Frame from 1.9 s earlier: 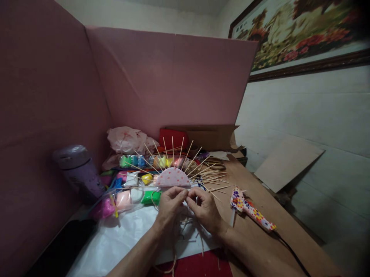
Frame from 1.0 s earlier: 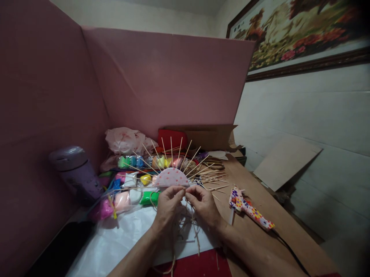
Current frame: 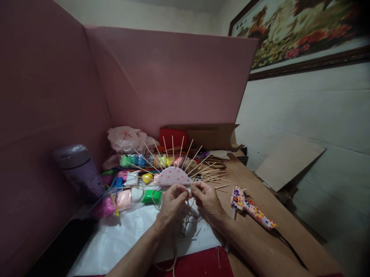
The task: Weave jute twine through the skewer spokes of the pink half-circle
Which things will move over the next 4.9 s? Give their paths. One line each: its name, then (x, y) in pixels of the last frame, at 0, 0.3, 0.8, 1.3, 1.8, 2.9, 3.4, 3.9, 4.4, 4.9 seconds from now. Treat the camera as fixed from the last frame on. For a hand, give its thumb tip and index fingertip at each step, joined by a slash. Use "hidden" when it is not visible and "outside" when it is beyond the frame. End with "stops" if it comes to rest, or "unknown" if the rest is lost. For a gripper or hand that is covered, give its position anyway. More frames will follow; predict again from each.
jute twine: (188, 206) (188, 201) (191, 196) (192, 210) (190, 209) (190, 199) (185, 202) stops
left hand: (190, 191)/(188, 194) (188, 190)/(187, 195) (183, 201)/(188, 203) (190, 192)/(190, 191) (187, 189)/(185, 192) (187, 188)/(183, 195) (186, 187)/(183, 195) (186, 189)/(183, 194) (187, 188)/(185, 193) (188, 190)/(187, 194)
right hand: (192, 185)/(192, 188) (196, 181)/(197, 187) (198, 180)/(196, 187) (187, 191)/(191, 195) (188, 189)/(187, 193) (186, 193)/(186, 196) (187, 192)/(185, 196) (186, 195)/(186, 196) (186, 194)/(189, 198) (188, 192)/(190, 198)

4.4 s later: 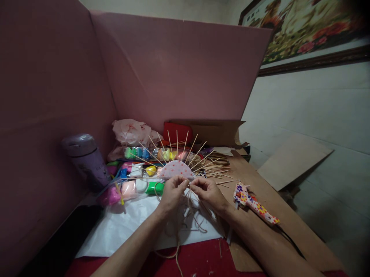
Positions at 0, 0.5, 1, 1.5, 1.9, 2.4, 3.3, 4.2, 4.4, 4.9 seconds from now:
right hand: (189, 186)/(192, 190) (191, 184)/(193, 191) (194, 185)/(192, 190) (192, 186)/(192, 191) (191, 189)/(189, 190) (192, 181)/(192, 186) (190, 184)/(192, 192) (195, 184)/(194, 187) (192, 182)/(192, 182) (191, 182)/(192, 189)

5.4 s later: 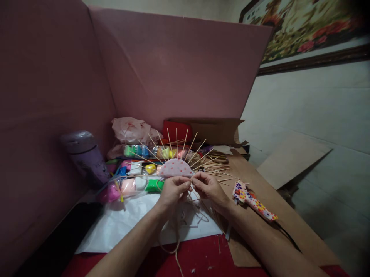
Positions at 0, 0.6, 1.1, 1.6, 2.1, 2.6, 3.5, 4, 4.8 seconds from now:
jute twine: (193, 192) (190, 195) (194, 195) (195, 197) (193, 191) (189, 194) (188, 197) (184, 214) (190, 191)

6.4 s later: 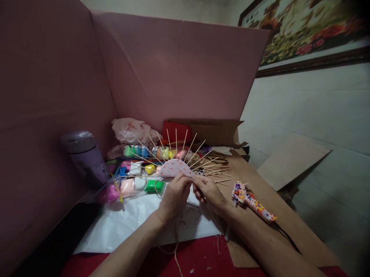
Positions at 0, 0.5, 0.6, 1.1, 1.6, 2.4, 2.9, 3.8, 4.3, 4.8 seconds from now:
jute twine: (183, 211) (187, 195) (187, 194) (189, 190) (191, 191) (188, 194) (190, 193) (189, 193) (192, 195) (188, 194)
left hand: (190, 183)/(195, 187) (192, 179)/(190, 185) (191, 179)/(190, 185) (191, 180)/(191, 184) (191, 181)/(187, 189) (192, 183)/(191, 189) (195, 187)/(192, 188) (193, 180)/(189, 186) (197, 188)/(191, 190) (194, 182)/(190, 186)

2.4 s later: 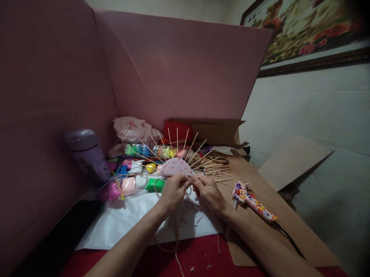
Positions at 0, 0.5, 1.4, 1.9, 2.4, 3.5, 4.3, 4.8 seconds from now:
jute twine: (189, 192) (191, 192) (190, 191) (193, 193) (189, 192) (183, 198) (190, 191) (190, 194)
left hand: (193, 181)/(191, 187) (196, 185)/(193, 186) (194, 179)/(190, 185) (198, 187)/(192, 189) (195, 180)/(191, 185) (189, 176)/(186, 184) (194, 182)/(189, 184) (193, 180)/(192, 176)
right hand: (192, 177)/(195, 191) (194, 175)/(196, 189) (193, 176)/(193, 189) (195, 174)/(196, 188) (195, 174)/(195, 186) (195, 175)/(192, 187) (201, 171)/(196, 184) (201, 170)/(196, 182)

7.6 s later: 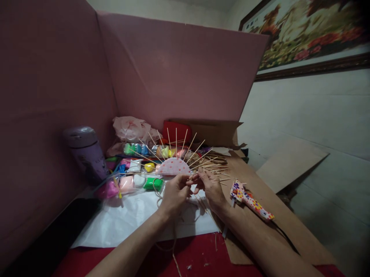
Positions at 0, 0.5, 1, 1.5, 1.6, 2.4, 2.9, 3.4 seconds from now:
left hand: (190, 186)/(193, 180) (190, 184)/(190, 186) (190, 185)/(192, 187) (191, 191)/(192, 195) (192, 191)/(192, 196) (195, 191)/(195, 192) (195, 181)/(191, 187) (186, 177)/(183, 182)
right hand: (201, 168)/(194, 177) (201, 168)/(195, 177) (202, 167)/(197, 176) (199, 170)/(193, 178) (199, 170)/(194, 178) (204, 166)/(200, 178) (203, 167)/(199, 177) (205, 168)/(203, 178)

